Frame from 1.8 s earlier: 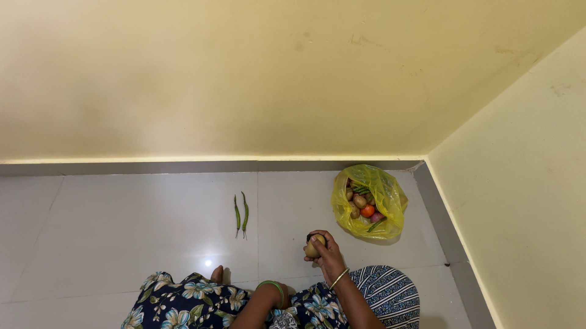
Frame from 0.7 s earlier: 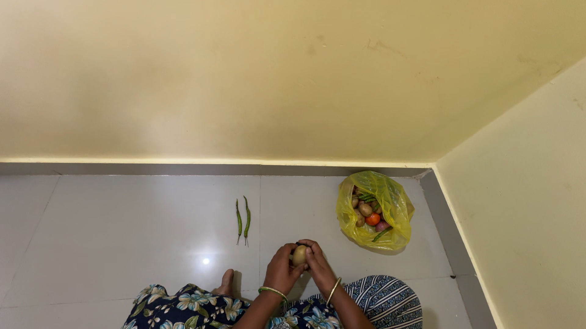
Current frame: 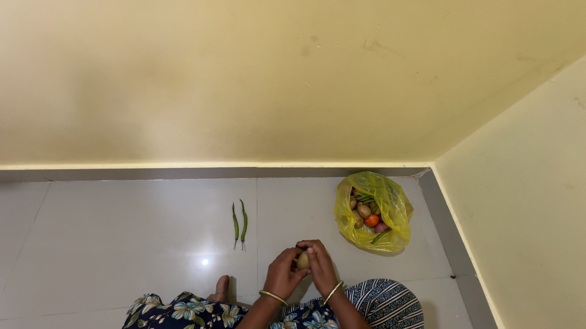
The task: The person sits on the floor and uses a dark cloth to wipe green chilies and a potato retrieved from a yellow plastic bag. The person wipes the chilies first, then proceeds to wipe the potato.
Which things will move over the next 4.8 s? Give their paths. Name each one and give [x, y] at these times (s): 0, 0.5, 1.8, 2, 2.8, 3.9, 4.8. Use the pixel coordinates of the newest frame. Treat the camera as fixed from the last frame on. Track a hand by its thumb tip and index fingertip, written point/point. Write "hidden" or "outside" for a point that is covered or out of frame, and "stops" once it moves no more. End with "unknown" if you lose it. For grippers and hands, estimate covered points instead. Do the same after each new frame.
light brown potato: [303, 260] [306, 249] [308, 254] [304, 252] [296, 246] [286, 239] [303, 251]
dark cloth: [303, 249] [314, 261] [302, 239] [301, 236] [302, 243] [295, 250] [297, 238]
left hand: [308, 271]/[301, 253] [306, 259]/[299, 239] [308, 264]/[303, 244] [304, 261]/[299, 242] [300, 256]/[291, 238] [291, 250]/[280, 233] [305, 265]/[297, 241]
right hand: [310, 247]/[300, 245] [322, 240]/[303, 237] [322, 240]/[301, 234] [319, 241]/[303, 234] [299, 255]/[304, 231] [301, 253]/[301, 233] [316, 243]/[301, 237]

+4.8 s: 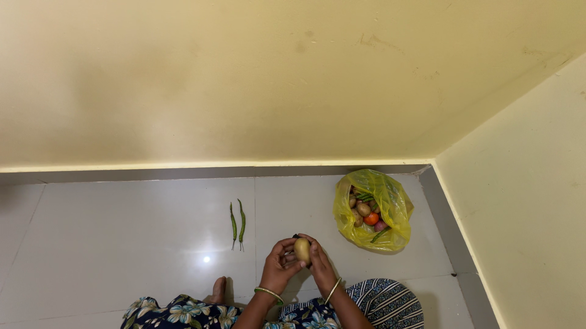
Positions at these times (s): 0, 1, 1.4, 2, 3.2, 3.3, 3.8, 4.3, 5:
light brown potato: [302, 250] [297, 248] [301, 250] [293, 249] [294, 246] [294, 248] [294, 252] [282, 241] [297, 249]
dark cloth: [297, 238] [302, 237] [307, 266] [300, 251] [301, 264] [301, 265] [296, 271] [309, 252] [303, 247]
left hand: [305, 264]/[297, 241] [299, 261]/[292, 239] [304, 265]/[295, 241] [296, 264]/[289, 241] [296, 256]/[289, 237] [296, 257]/[290, 238] [292, 263]/[292, 241] [287, 250]/[277, 231] [297, 257]/[294, 246]
right hand: [315, 242]/[301, 237] [301, 254]/[303, 231] [315, 247]/[302, 241] [306, 255]/[303, 237] [305, 255]/[298, 245] [305, 254]/[296, 248] [300, 260]/[289, 261] [316, 249]/[308, 244] [305, 255]/[301, 236]

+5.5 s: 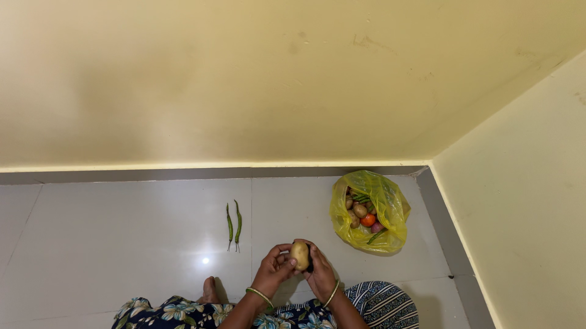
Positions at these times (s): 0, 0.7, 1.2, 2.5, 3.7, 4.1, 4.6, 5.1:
light brown potato: [299, 255] [287, 246] [297, 254] [297, 258] [286, 251] stops
dark cloth: [309, 261] [299, 253] [305, 250] [310, 250] [300, 263] stops
left hand: [295, 259]/[295, 248] [286, 252]/[280, 240] [296, 263]/[292, 246] [297, 267]/[293, 249] [288, 260]/[280, 246] [290, 261]/[280, 247] [285, 255]/[281, 243] [282, 255]/[280, 245]
right hand: [315, 244]/[297, 242] [300, 254]/[298, 238] [309, 247]/[303, 243] [308, 247]/[307, 245] [299, 263]/[299, 254] stops

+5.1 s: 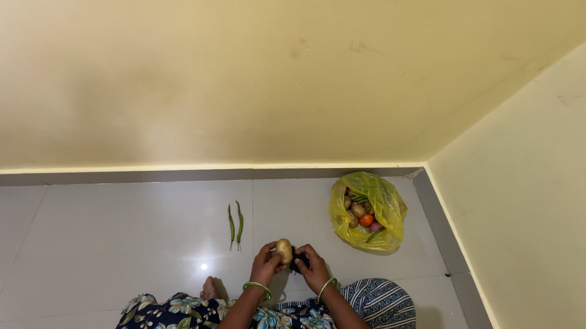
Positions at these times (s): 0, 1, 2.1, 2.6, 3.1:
light brown potato: [284, 250] [286, 255] [291, 263] [284, 252] [282, 254]
left hand: [281, 253]/[279, 244] [282, 260]/[284, 246] [294, 271]/[292, 254] [284, 258]/[281, 245] [291, 261]/[282, 245]

